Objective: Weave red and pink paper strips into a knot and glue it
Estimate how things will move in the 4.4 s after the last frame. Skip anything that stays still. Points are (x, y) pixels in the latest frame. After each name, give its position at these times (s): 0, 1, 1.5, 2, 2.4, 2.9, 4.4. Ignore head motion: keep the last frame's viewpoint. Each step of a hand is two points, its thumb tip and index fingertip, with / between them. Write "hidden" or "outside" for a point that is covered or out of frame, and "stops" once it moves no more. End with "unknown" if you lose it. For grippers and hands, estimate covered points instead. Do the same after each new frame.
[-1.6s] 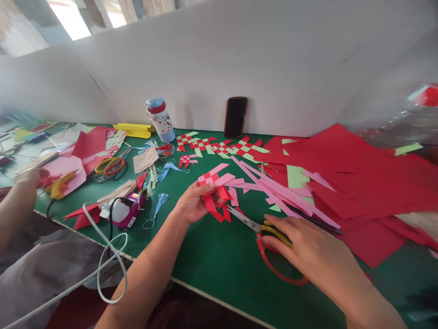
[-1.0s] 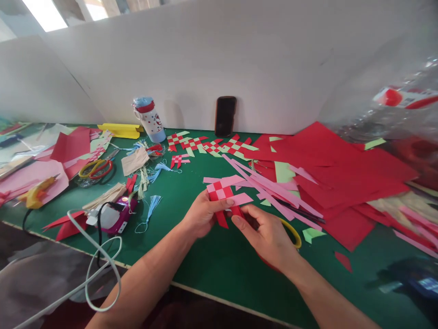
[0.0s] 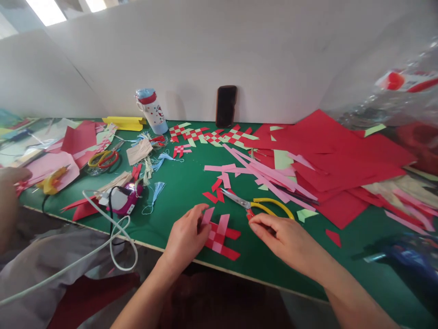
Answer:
red and pink woven paper knot: (218, 237) (223, 239) (216, 236) (217, 241) (212, 239) (223, 213) (232, 177)
scissors with red and yellow handles: (257, 208) (269, 204) (271, 206) (292, 202) stops
left hand: (205, 223)/(208, 206) (222, 229)/(226, 229) (203, 229)/(195, 220) (204, 230)/(204, 225) (197, 229)/(200, 218) (222, 199)/(220, 182) (244, 179)/(241, 181)
right hand: (253, 224)/(253, 234) (273, 212)/(270, 199) (272, 215)/(268, 203) (231, 232)/(226, 220) (215, 201)/(208, 195) (227, 215)/(228, 211) (246, 192)/(245, 201)

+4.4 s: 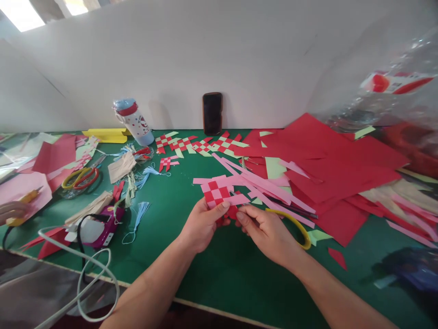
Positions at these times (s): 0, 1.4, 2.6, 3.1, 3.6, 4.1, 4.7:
red and pink woven paper knot: (220, 196) (223, 225) (241, 242) (244, 244) (209, 194) (215, 201) (216, 269)
left hand: (232, 200)/(231, 199) (234, 218)/(232, 217) (249, 236)/(247, 234) (240, 232)/(250, 233) (222, 198)/(220, 194) (227, 199)/(226, 199) (212, 277)/(226, 273)
right hand: (236, 213)/(236, 222) (242, 208)/(237, 203) (248, 208)/(250, 218) (247, 206)/(249, 217) (247, 208)/(241, 207) (234, 215)/(237, 222) (239, 264)/(250, 274)

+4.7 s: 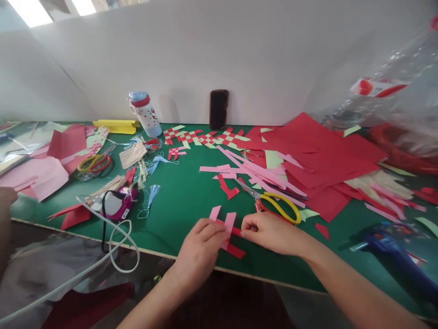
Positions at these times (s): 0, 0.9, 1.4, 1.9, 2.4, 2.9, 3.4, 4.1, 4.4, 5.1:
red and pink woven paper knot: (224, 233) (226, 234) (230, 236) (232, 237) stops
blue hot glue gun: (390, 249) (390, 249) (396, 247) (403, 272) (294, 254) (296, 246) (278, 244) (281, 244) stops
left hand: (221, 239)/(232, 236) (231, 232)/(236, 233) (231, 231)/(232, 230) (236, 238)/(235, 228) (235, 229)/(233, 229) (232, 225)/(234, 231) stops
right hand: (242, 232)/(250, 240) (358, 244)/(352, 242) (383, 250)/(396, 238) (358, 276)/(356, 237) (293, 261)/(285, 233) (296, 254)/(288, 228) (280, 252)/(271, 227) (280, 251)/(272, 227) (278, 249)/(271, 226) (282, 248)/(275, 226)

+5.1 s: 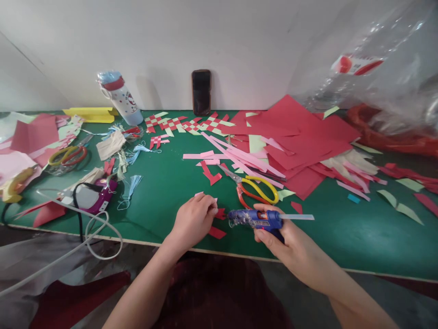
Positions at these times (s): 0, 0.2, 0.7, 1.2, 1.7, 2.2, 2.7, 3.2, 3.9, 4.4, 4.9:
blue hot glue gun: (259, 220) (253, 218) (254, 217) (256, 218) (253, 216) (257, 219) (255, 217) (275, 214) (361, 213) (352, 219) (352, 219)
left hand: (211, 206)/(213, 212) (211, 207)/(213, 212) (212, 207)/(213, 213) (211, 207)/(213, 212) (211, 207)/(214, 212) (211, 207)/(214, 212) (211, 207)/(213, 212) (212, 206)/(213, 211) (210, 218)/(213, 222) stops
right hand: (257, 225)/(253, 206) (253, 223)/(248, 205) (253, 223)/(248, 202) (255, 222)/(251, 202) (255, 223)/(252, 204) (254, 224)/(251, 205) (255, 223)/(252, 206) (277, 220)/(271, 228) (349, 212)/(383, 198) (252, 227)/(245, 212) (227, 224)/(221, 208)

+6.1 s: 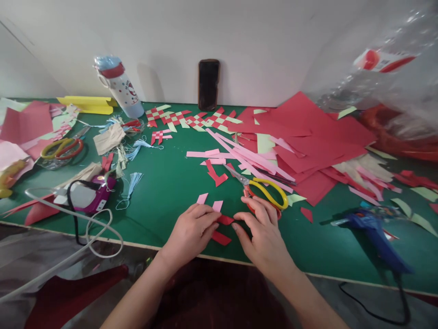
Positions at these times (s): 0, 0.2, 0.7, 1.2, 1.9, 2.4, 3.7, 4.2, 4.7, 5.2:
red and pink woven paper knot: (215, 220) (214, 220) (215, 220) (216, 220) (215, 220) (209, 218) (215, 201) (223, 164) (222, 168) (227, 166)
left hand: (215, 222)/(223, 216) (215, 222)/(222, 217) (215, 221)/(222, 216) (216, 220)/(223, 217) (215, 220)/(222, 220) (193, 214)/(202, 208) (206, 202)/(202, 189) (228, 165)/(217, 154) (226, 171)/(218, 160) (231, 175)/(218, 157)
right hand: (236, 222)/(235, 220) (235, 220)/(233, 220) (233, 218)/(233, 223) (233, 216)/(233, 222) (232, 229)/(228, 219) (220, 239)/(219, 214) (232, 200)/(223, 197) (234, 166)/(227, 172) (232, 171)/(229, 178) (237, 168)/(235, 172)

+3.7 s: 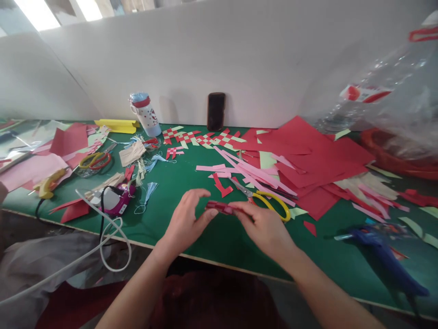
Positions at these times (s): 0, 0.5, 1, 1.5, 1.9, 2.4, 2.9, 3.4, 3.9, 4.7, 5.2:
red and pink woven paper knot: (220, 208) (228, 176) (227, 180) (232, 179) (243, 173) (225, 174) (226, 181) (227, 181) (208, 215) (202, 221) (200, 221)
left hand: (213, 207)/(210, 197) (232, 177)/(223, 168) (230, 182)/(224, 173) (234, 186)/(224, 171) (228, 180)/(218, 169) (226, 176)/(226, 176) (230, 183)/(227, 178) (222, 171)/(220, 177) (204, 198)/(204, 204) (194, 222)/(201, 211) (194, 221)/(200, 212)
right hand: (236, 208)/(228, 205) (237, 178)/(231, 184) (235, 183)/(233, 189) (239, 180)/(239, 184) (246, 175)/(246, 179) (238, 188)/(239, 175) (240, 180)/(241, 175) (233, 186)/(236, 178) (248, 175)/(246, 174) (220, 233)/(209, 219) (209, 247)/(200, 225)

